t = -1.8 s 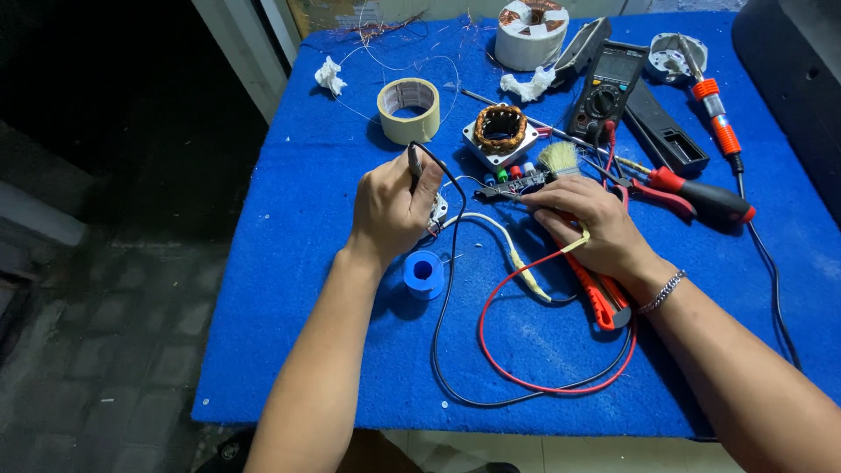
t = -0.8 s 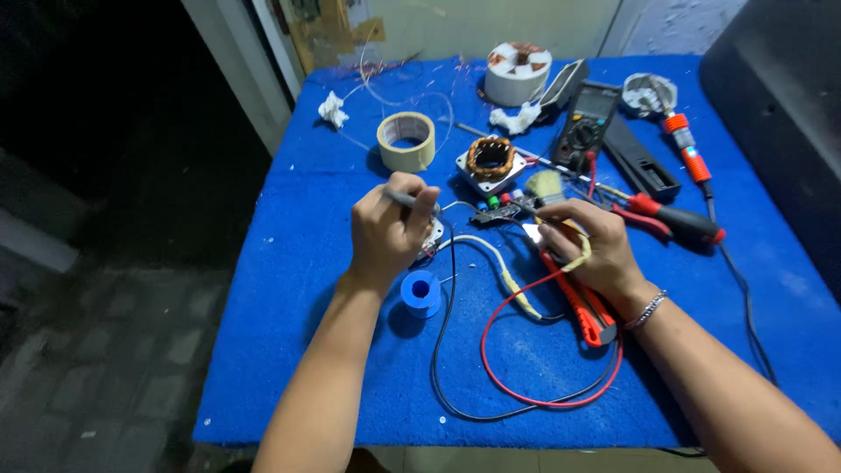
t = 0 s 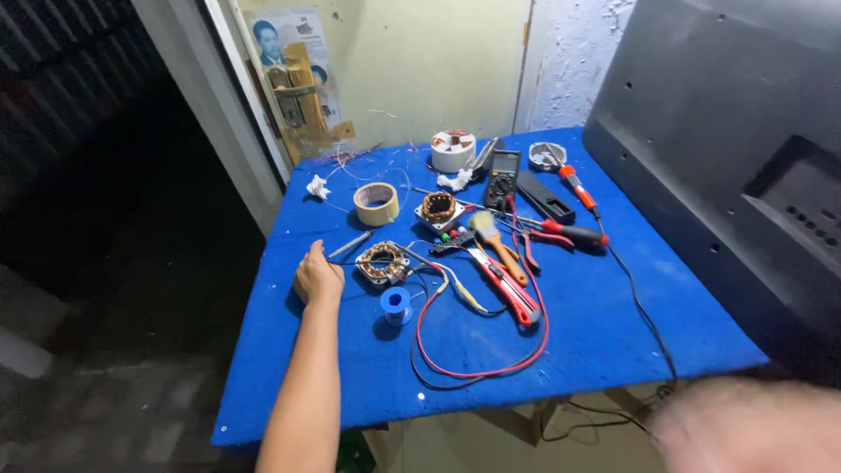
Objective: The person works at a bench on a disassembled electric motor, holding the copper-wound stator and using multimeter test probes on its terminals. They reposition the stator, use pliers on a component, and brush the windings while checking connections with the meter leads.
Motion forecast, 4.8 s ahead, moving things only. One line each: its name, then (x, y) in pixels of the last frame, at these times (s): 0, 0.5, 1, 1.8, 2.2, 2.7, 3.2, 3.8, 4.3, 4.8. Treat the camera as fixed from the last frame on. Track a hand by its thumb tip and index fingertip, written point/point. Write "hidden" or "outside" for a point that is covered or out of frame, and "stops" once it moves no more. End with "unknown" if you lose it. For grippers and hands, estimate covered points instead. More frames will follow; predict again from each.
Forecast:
left hand: (326, 260)/(319, 238) (327, 271)/(318, 249) (322, 265)/(295, 254) (311, 231)/(275, 227) (311, 231)/(275, 228) (292, 228)/(269, 247) (279, 231)/(277, 251) (279, 232)/(277, 252) (281, 230)/(277, 251) (282, 232)/(282, 237)
right hand: (694, 431)/(636, 387) outside (633, 237)/(607, 197) (501, 326)/(495, 295) stops

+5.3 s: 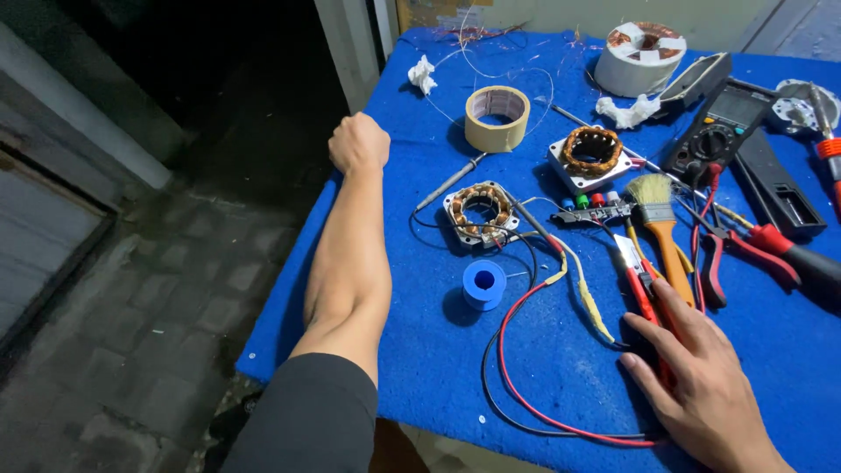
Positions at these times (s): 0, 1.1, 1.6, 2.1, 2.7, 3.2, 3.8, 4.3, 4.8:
red utility knife: (643, 289) (643, 289) (643, 289) (643, 289) (643, 289) (643, 289) (681, 307) (682, 315) (701, 308)
left hand: (368, 127)/(368, 132) (362, 116)/(358, 140) (361, 116)/(358, 140) (364, 105)/(322, 86) (364, 114)/(332, 114) (366, 111)/(355, 118) (391, 160)/(371, 135) (416, 231)/(399, 202) (431, 165)/(421, 171)
right hand: (625, 362)/(630, 318) (624, 360)/(627, 316) (624, 360)/(627, 316) (623, 362)/(626, 318) (625, 361)/(629, 318) (635, 359)/(634, 315) (699, 358)/(717, 305) (699, 362)/(726, 315) (703, 347)/(729, 308)

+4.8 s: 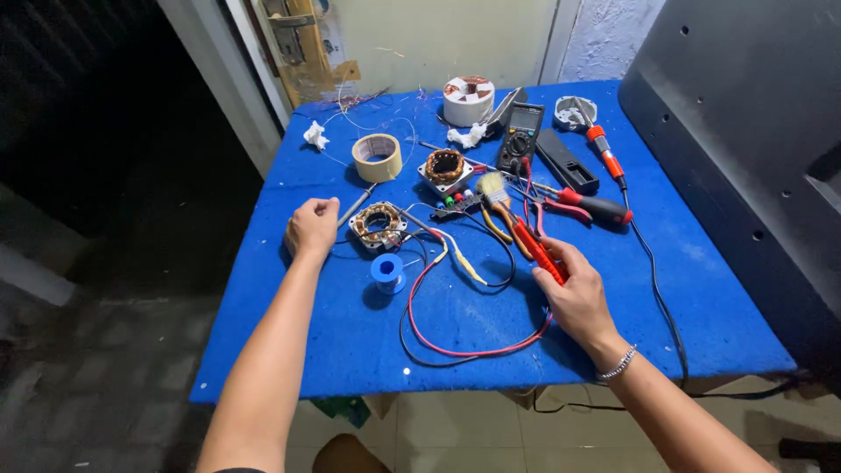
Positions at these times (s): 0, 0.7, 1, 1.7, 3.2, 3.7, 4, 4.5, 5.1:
red utility knife: (535, 248) (546, 237) (552, 243) (486, 210) (426, 235) (425, 235) (425, 234) (428, 229) (438, 231)
right hand: (536, 269)/(544, 241) (547, 265)/(554, 235) (539, 270)/(552, 241) (496, 234)/(499, 208) (441, 251)/(430, 226) (439, 248)/(426, 225) (439, 246)/(427, 222) (432, 242)/(426, 223) (435, 244)/(430, 214)

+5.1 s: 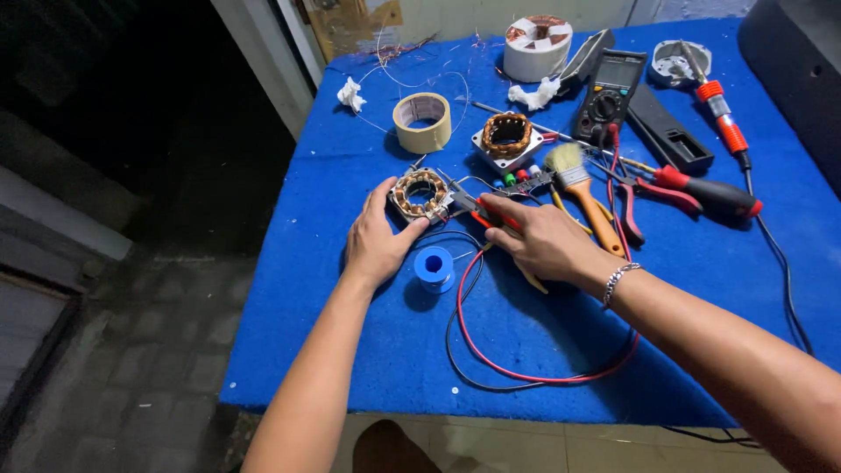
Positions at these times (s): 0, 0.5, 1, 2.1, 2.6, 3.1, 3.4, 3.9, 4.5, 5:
copper-wound stator in thin metal frame: (422, 196) (421, 195) (419, 194) (407, 198) (390, 198) (395, 201) (385, 194) (408, 197) (419, 197) (417, 196)
left hand: (425, 222)/(390, 178) (424, 221)/(391, 179) (423, 222)/(392, 178) (411, 227)/(380, 193) (399, 215)/(373, 182) (398, 224)/(369, 197) (388, 218)/(366, 191) (409, 223)/(385, 195) (427, 225)/(397, 185) (426, 224)/(394, 183)
right hand: (487, 235)/(482, 197) (488, 236)/(482, 196) (485, 234)/(480, 196) (485, 243)/(478, 205) (482, 251)/(473, 213) (479, 250)/(473, 209) (476, 246)/(469, 207) (481, 244)/(474, 208) (484, 237)/(477, 201) (485, 239)/(479, 201)

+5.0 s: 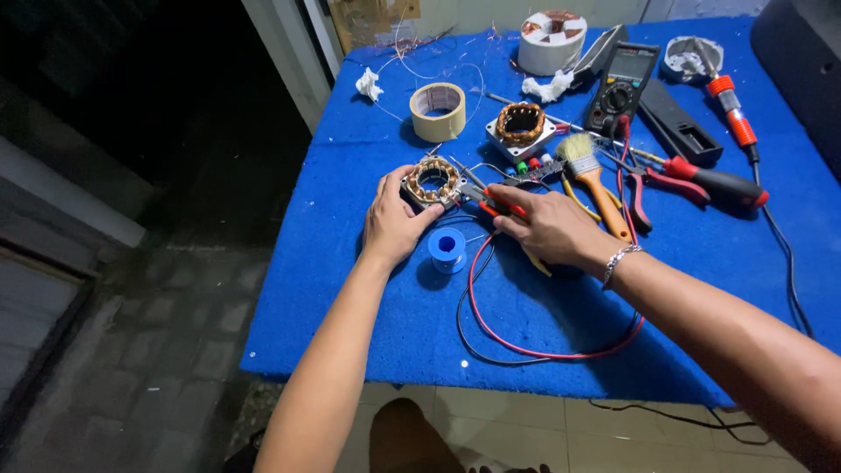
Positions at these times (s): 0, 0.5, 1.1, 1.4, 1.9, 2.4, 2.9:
copper-wound stator in thin metal frame: (432, 183) (435, 182) (437, 182) (435, 181) (435, 182) (433, 181) (451, 184)
red utility knife: (498, 204) (501, 202) (502, 203) (501, 207) (511, 206) (516, 200) (526, 196)
left hand: (440, 209)/(411, 169) (444, 212)/(412, 168) (446, 213)/(413, 167) (442, 213)/(403, 158) (444, 216)/(401, 171) (436, 215)/(404, 161) (443, 221)/(435, 167)
right hand: (497, 224)/(491, 189) (497, 220)/(492, 182) (497, 224)/(492, 187) (496, 229)/(491, 193) (506, 222)/(506, 181) (512, 217)/(515, 175) (518, 210)/(533, 192)

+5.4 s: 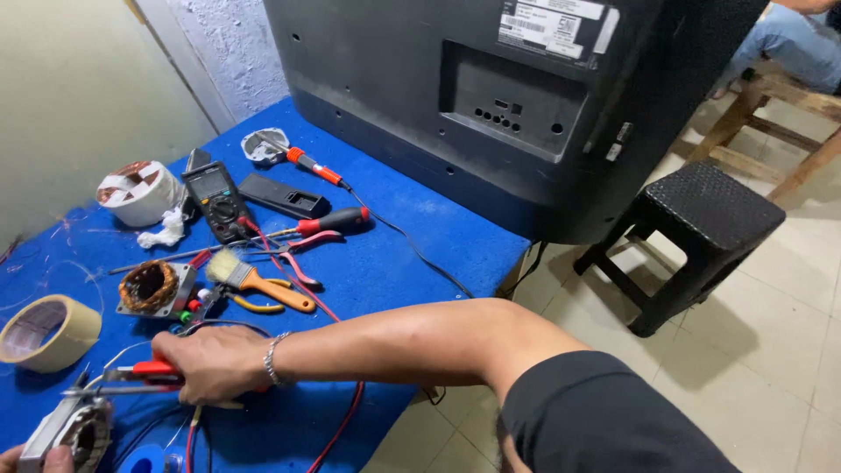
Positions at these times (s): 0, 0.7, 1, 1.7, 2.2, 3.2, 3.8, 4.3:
red utility knife: (152, 373) (137, 382) (144, 393) (202, 416) (209, 414) (214, 419) (220, 409) (238, 416)
right hand: (187, 392)/(171, 359) (123, 414)/(104, 377) (115, 423)/(102, 389) (95, 419)/(111, 397) (101, 414)/(114, 396) (91, 414)/(113, 406) (100, 401)/(122, 393) (86, 418)/(93, 403)

